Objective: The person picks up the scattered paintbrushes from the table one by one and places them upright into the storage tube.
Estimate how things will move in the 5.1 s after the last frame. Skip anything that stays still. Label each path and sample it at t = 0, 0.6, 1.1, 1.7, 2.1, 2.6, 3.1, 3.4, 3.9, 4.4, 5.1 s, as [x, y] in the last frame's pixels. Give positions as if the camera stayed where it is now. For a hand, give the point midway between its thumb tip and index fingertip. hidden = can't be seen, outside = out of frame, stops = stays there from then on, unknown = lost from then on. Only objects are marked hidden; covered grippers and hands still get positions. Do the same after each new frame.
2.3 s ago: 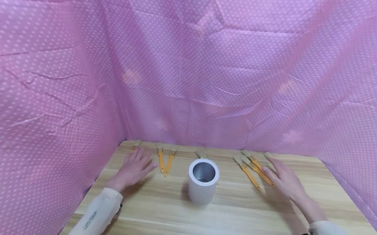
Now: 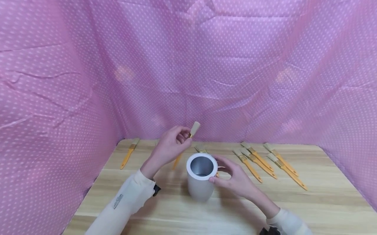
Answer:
orange-handled paintbrush: [186, 144] [197, 146] [197, 166] [210, 173] stops
orange-handled paintbrush: [157, 157] [157, 157] [157, 157] [157, 157] [157, 157] [157, 157] [157, 161] [156, 158] [172, 147] [194, 140] [204, 163]
left hand: [188, 136] [194, 137] [195, 153] [190, 147] [173, 144] [157, 147] [157, 149] [159, 148] [173, 136] [192, 129] [200, 155]

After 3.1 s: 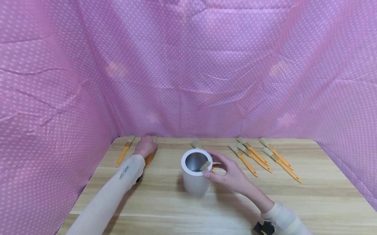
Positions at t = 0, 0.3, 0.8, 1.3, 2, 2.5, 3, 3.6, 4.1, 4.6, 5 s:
orange-handled paintbrush: [149, 157] [149, 154] [164, 144] [185, 136] [196, 158] [200, 165] [199, 168] stops
left hand: [152, 146] [154, 145] [168, 132] [185, 125] [193, 151] [196, 165] [195, 163] [156, 139] [131, 141] [129, 143] [128, 145]

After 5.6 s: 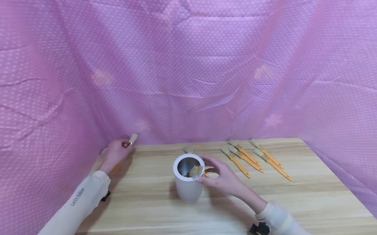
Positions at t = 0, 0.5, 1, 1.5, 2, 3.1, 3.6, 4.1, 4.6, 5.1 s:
orange-handled paintbrush: [123, 154] [150, 145] [172, 145] [184, 163] [193, 169] [191, 171] stops
left hand: [130, 146] [152, 138] [167, 139] [182, 156] [190, 169] [185, 163] stops
right hand: [195, 167] [196, 167] [195, 167] [196, 166] [196, 166] [206, 165] [227, 157] [250, 144] [257, 144] [257, 148]

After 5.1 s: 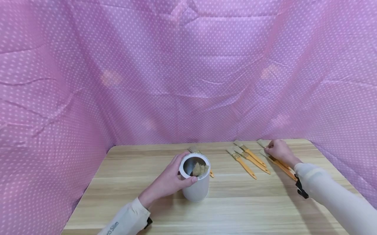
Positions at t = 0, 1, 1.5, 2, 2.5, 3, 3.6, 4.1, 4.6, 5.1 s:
orange-handled paintbrush: [273, 153] [271, 149] [264, 139] [253, 139] [235, 135] [219, 132] [209, 139] [204, 155] [201, 163] [201, 163]
right hand: [263, 149] [261, 145] [255, 134] [245, 131] [231, 127] [218, 125] [210, 133] [201, 153] [203, 158] [216, 155]

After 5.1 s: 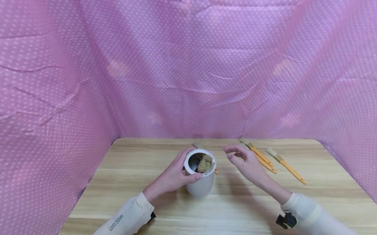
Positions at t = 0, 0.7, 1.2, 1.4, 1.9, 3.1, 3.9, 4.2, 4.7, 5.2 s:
orange-handled paintbrush: [286, 165] [285, 163] [284, 162] [284, 162] [282, 162] [247, 143] [216, 131] [205, 142] [199, 158] [197, 167]
right hand: [223, 153] [263, 152] [274, 158] [275, 158] [275, 160] [243, 138] [217, 128] [207, 135] [197, 157] [194, 167]

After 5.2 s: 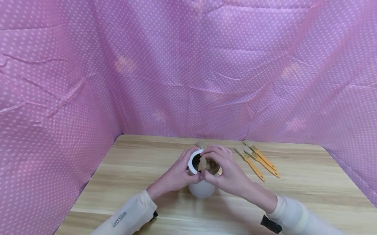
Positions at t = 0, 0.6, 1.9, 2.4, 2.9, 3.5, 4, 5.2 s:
orange-handled paintbrush: [202, 146] [202, 146] [202, 146] [206, 149] [209, 151] [211, 141] [207, 117] [196, 163]
right hand: [199, 166] [214, 154] [206, 145] [205, 155] [205, 151] [203, 135] [203, 111] [193, 159]

